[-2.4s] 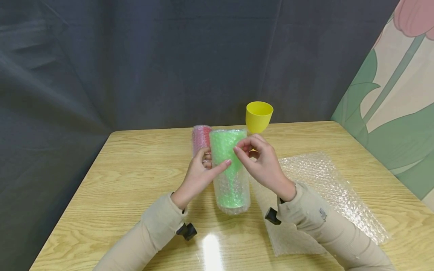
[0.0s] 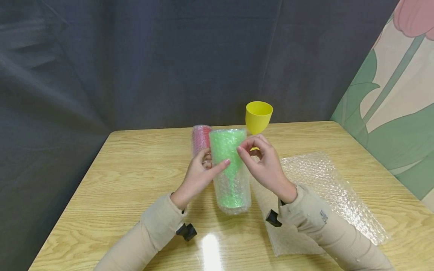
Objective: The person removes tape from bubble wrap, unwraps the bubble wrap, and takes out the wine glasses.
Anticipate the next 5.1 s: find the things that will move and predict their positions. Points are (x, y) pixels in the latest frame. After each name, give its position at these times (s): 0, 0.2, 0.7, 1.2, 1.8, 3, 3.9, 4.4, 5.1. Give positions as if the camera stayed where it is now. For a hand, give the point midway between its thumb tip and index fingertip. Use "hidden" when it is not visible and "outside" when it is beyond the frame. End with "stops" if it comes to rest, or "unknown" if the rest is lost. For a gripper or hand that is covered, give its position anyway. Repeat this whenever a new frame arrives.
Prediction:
right hand: (244, 151) (244, 151) (245, 150) (245, 150) (245, 150) (248, 151) (250, 148) stops

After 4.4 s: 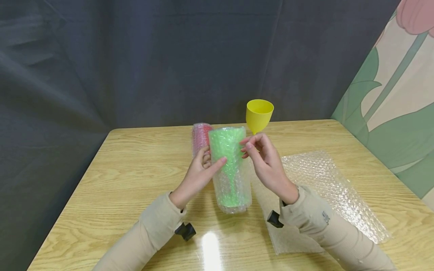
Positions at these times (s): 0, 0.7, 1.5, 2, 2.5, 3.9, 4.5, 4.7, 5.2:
green plastic wine glass: (229, 166) (230, 166) (229, 166) (229, 167) (229, 172) (228, 176) (229, 179) stops
clear bubble wrap sheet: (231, 170) (230, 170) (231, 170) (231, 172) (230, 176) (229, 181) (230, 183) stops
left hand: (224, 150) (224, 150) (223, 150) (223, 151) (224, 154) (227, 152) (227, 155) (229, 155) (230, 156)
right hand: (253, 146) (253, 145) (254, 144) (257, 144) (256, 147) (236, 152) (234, 159) (235, 159) (239, 160)

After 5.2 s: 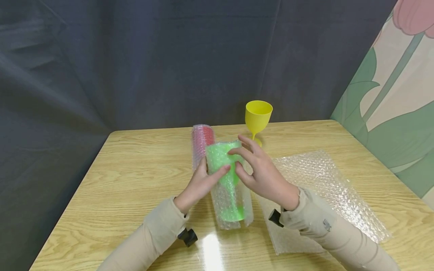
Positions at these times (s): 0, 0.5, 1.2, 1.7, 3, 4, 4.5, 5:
green plastic wine glass: (229, 181) (231, 182) (236, 190) (239, 190) (241, 196) stops
clear bubble wrap sheet: (230, 185) (231, 187) (238, 196) (243, 195) (246, 201) stops
left hand: (230, 157) (228, 155) (228, 163) (234, 172) (247, 185) (246, 185) stops
right hand: (238, 160) (240, 158) (248, 164) (253, 170) (251, 178) (256, 176) stops

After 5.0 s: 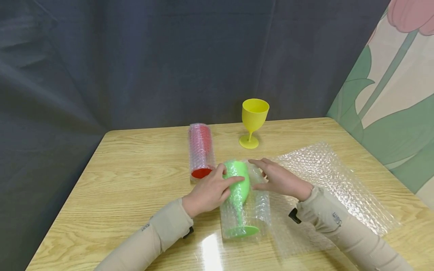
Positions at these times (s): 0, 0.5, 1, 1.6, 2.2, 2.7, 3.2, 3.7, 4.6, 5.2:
clear bubble wrap sheet: (245, 199) (245, 199) (246, 199) (246, 199) (246, 199) (247, 199) (253, 197) (255, 196) stops
left hand: (241, 183) (241, 183) (240, 183) (240, 183) (239, 183) (240, 183) (246, 182) (253, 182) (244, 181) (244, 179)
right hand: (256, 175) (258, 175) (261, 175) (261, 175) (262, 175) (264, 176) (267, 168) (268, 170) (274, 171) (274, 170)

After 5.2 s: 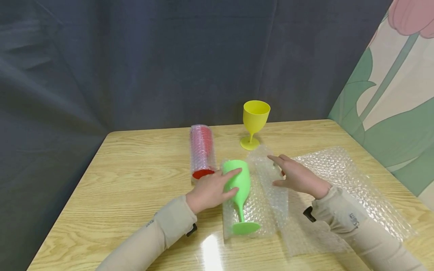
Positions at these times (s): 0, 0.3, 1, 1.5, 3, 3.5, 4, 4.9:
green plastic wine glass: (238, 193) (239, 194) (241, 194) (239, 194) (240, 194) (240, 194) (241, 194) (248, 195)
clear bubble wrap sheet: (257, 196) (259, 196) (261, 196) (264, 197) (267, 198) (266, 198) (266, 198) (270, 198)
right hand: (276, 171) (280, 170) (280, 171) (284, 175) (289, 184) (287, 188) (288, 187) (293, 187)

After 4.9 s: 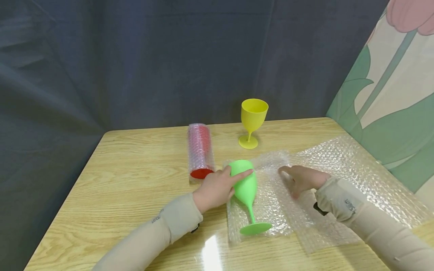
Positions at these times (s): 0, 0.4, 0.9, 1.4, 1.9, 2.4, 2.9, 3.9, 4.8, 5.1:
left hand: (248, 179) (243, 180) (235, 180) (233, 182) (227, 183) (228, 187) (227, 186) (227, 185) (227, 190) (228, 190)
right hand: (292, 185) (292, 184) (293, 183) (293, 183) (293, 184) (294, 178) (264, 193) (257, 212) (260, 208) (261, 206)

